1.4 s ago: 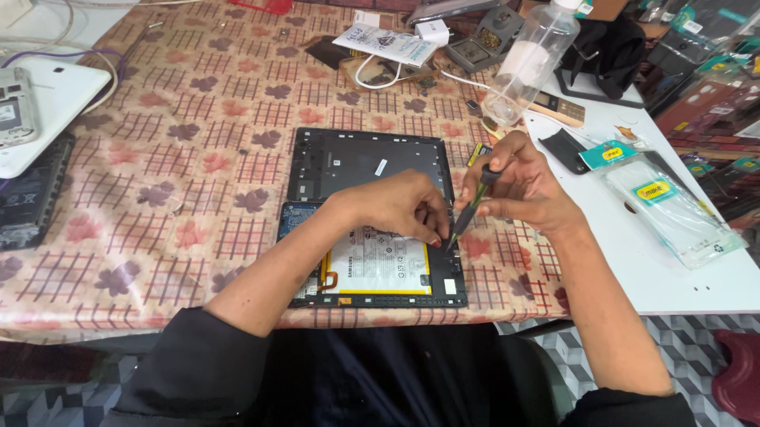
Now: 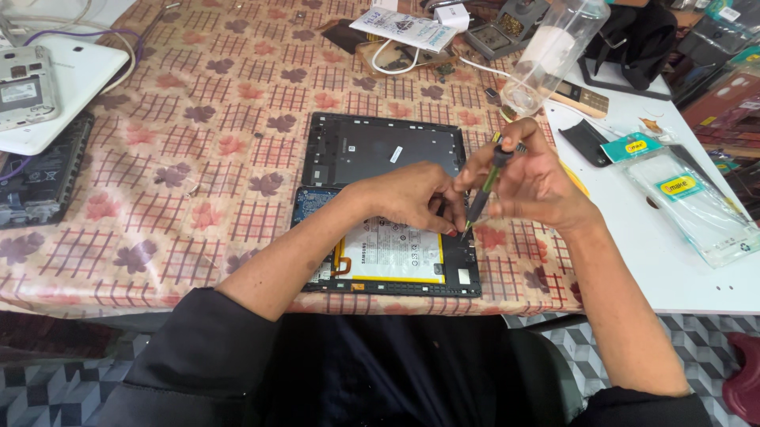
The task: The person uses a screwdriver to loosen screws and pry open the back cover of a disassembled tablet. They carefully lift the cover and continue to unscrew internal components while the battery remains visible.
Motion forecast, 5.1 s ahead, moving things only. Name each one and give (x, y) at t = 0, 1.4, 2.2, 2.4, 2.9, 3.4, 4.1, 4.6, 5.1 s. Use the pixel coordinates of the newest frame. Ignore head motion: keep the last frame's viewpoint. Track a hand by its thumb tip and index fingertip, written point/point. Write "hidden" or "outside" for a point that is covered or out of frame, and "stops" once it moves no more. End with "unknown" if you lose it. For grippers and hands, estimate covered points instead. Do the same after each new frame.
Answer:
black and green screwdriver: (483, 193) (494, 183) (493, 213) (481, 219) (506, 163) (497, 168) (495, 171) (496, 173) (486, 183)
left hand: (449, 236)/(458, 229) (454, 244)/(461, 234) (456, 220)/(461, 206) (447, 170)/(446, 150) (403, 149)/(415, 138) (409, 150)/(423, 141) (427, 168)/(435, 158) (430, 174)/(438, 164) (453, 219)/(455, 192)
right hand: (490, 210)/(508, 149) (499, 190)/(527, 134) (501, 221)/(519, 162) (492, 222)/(502, 168) (510, 163)/(552, 113) (486, 176)/(520, 125) (481, 181)/(520, 130) (481, 181)/(523, 136) (489, 198)/(506, 154)

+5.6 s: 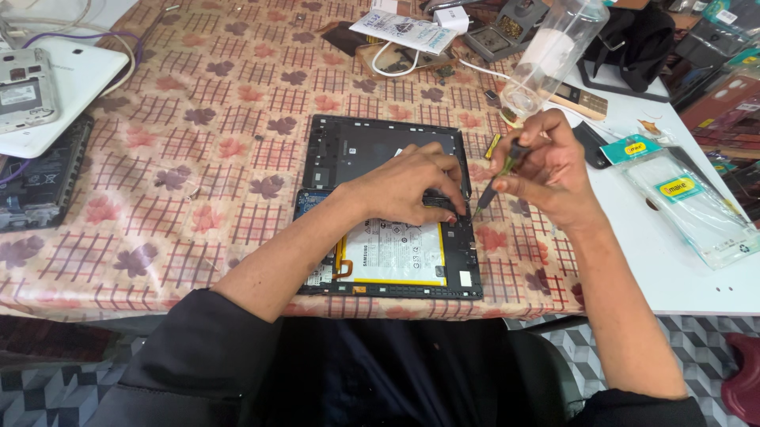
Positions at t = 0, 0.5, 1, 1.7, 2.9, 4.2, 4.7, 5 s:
black and green screwdriver: (498, 181) (499, 174) (495, 174) (488, 178) (529, 204) (501, 245) stops
left hand: (449, 227)/(459, 219) (454, 243)/(464, 224) (450, 248)/(463, 223) (457, 233)/(468, 219) (447, 193)/(442, 183) (412, 154)/(429, 137) (415, 158)/(429, 143) (416, 158)/(430, 143)
right hand: (497, 181)/(526, 141) (495, 183)/(526, 128) (495, 195)/(517, 126) (493, 199)/(515, 137) (541, 206)/(564, 150) (514, 248)/(529, 205) (519, 250)/(535, 209) (520, 250)/(535, 210)

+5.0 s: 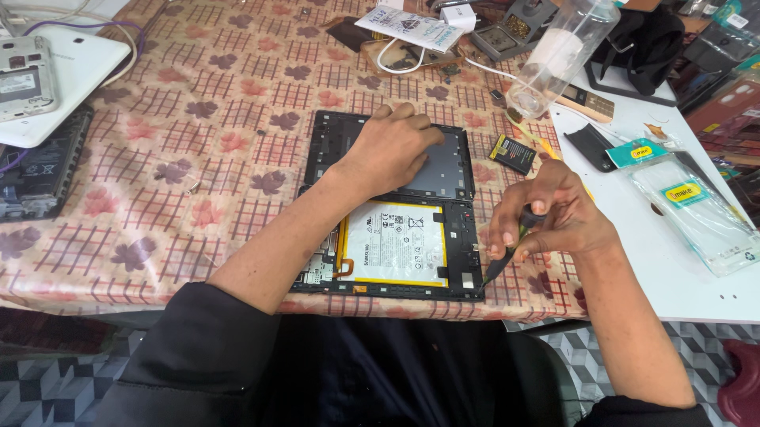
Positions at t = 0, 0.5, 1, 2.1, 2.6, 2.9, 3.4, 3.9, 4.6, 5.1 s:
black and green screwdriver: (506, 251) (503, 260) (524, 267) (524, 267) (512, 255) (496, 245) (491, 227) (495, 235) stops
opened tablet with exposed battery: (388, 246) (388, 246) (388, 244) (389, 245) (387, 246) (382, 232) (381, 223) (383, 225) (384, 233) (384, 232)
black tablet back cover: (389, 153) (389, 153) (389, 153) (389, 153) (389, 153) (387, 145) (383, 137) (386, 140) (392, 144) (392, 144)
left hand: (420, 157)/(434, 142) (439, 184)/(451, 168) (457, 213)/(466, 199) (452, 301)/(480, 285) (427, 316)/(478, 276) (425, 291)/(472, 260) (428, 280)/(471, 245) (444, 285)/(466, 263) (450, 293)/(464, 260) (457, 290)/(466, 271)
right hand: (524, 253)/(541, 213) (511, 274)/(522, 237) (567, 241)/(571, 251) (563, 255)/(570, 249) (533, 259)/(544, 230) (519, 245)/(533, 214) (503, 234)/(513, 192) (511, 241)/(527, 199) (511, 239)/(518, 196) (512, 238)/(524, 199)

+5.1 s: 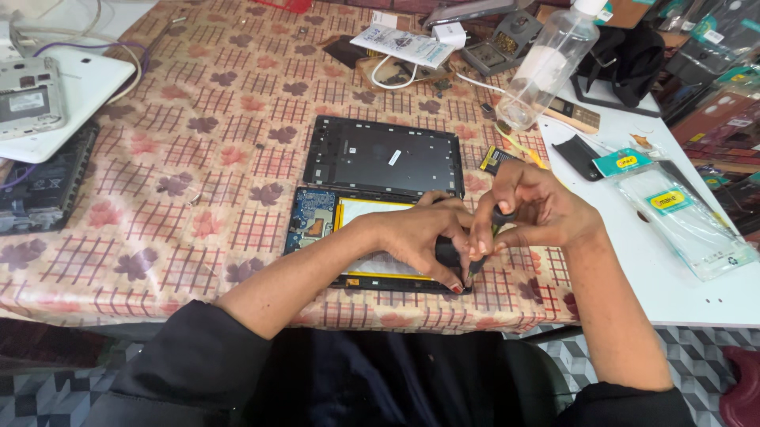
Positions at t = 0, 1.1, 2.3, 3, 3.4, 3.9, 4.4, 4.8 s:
black and green screwdriver: (486, 247) (510, 189) (511, 136) (506, 137) (508, 136) (506, 136) (496, 201) (463, 240)
left hand: (450, 297)/(459, 278) (454, 299)/(457, 286) (461, 307)/(474, 298) (468, 302)/(467, 292) (458, 301)/(466, 289) (465, 300)/(468, 290) (403, 163)/(398, 149) (397, 157)/(393, 147)
right hand: (500, 246)/(510, 207) (529, 176)/(561, 132) (526, 128)/(560, 96) (521, 128)/(555, 94) (529, 126)/(564, 92) (523, 128)/(557, 94) (508, 198)/(539, 148) (473, 240)/(492, 199)

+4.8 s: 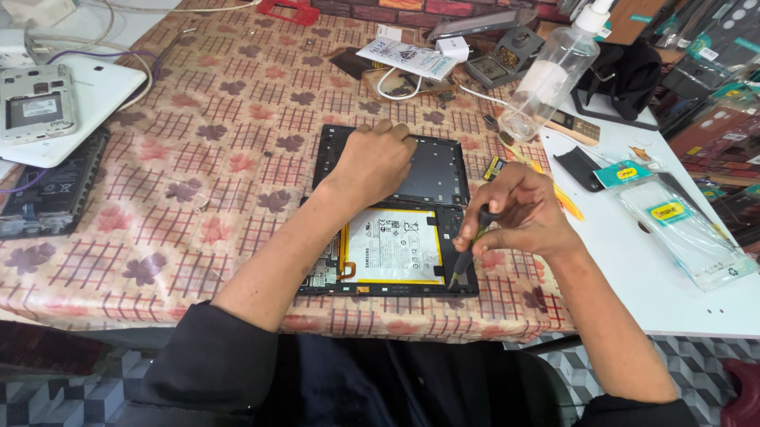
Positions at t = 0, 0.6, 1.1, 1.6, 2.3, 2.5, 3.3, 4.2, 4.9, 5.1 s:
black and green screwdriver: (470, 247) (470, 249) (470, 252) (469, 253) (476, 253) (475, 252) (475, 247) (494, 222) (495, 193) (476, 178)
left hand: (403, 165)/(399, 155) (412, 178)/(415, 172) (432, 269)/(449, 264) (432, 276)/(441, 267) (435, 282)/(446, 275) (435, 283)/(448, 276) (437, 284)/(448, 275) (435, 296)/(439, 283) (419, 168)/(419, 158) (395, 144)/(398, 127)
right hand: (480, 247)/(499, 207) (480, 248)/(500, 211) (482, 259)/(496, 218) (477, 267)/(490, 227) (490, 268)/(510, 231) (490, 269)/(507, 232) (485, 253)/(500, 219) (509, 224)/(542, 173) (505, 196)/(545, 147) (484, 178)/(516, 125)

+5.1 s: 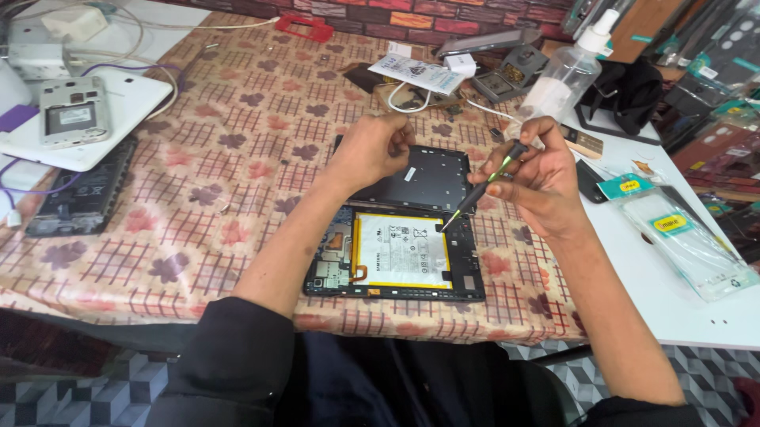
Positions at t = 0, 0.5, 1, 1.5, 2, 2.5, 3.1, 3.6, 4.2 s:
black and green screwdriver: (483, 187) (412, 161) (427, 163) (549, 116) (539, 117) (531, 121) (525, 125) (520, 126) (518, 127)
left hand: (405, 155)/(408, 139) (386, 145)/(399, 133) (394, 156)/(399, 146) (450, 288)/(464, 218) (472, 239)/(453, 220) (444, 293)/(474, 258) (459, 300)/(475, 265) (459, 309)/(471, 270) (459, 310)/(466, 263)
right hand: (490, 188)/(521, 139) (412, 156)/(435, 109) (417, 159)/(441, 112) (541, 99)/(595, 72) (533, 103)/(577, 77) (523, 108)/(567, 79) (518, 114)/(560, 83) (512, 116)/(555, 84) (509, 117)/(551, 84)

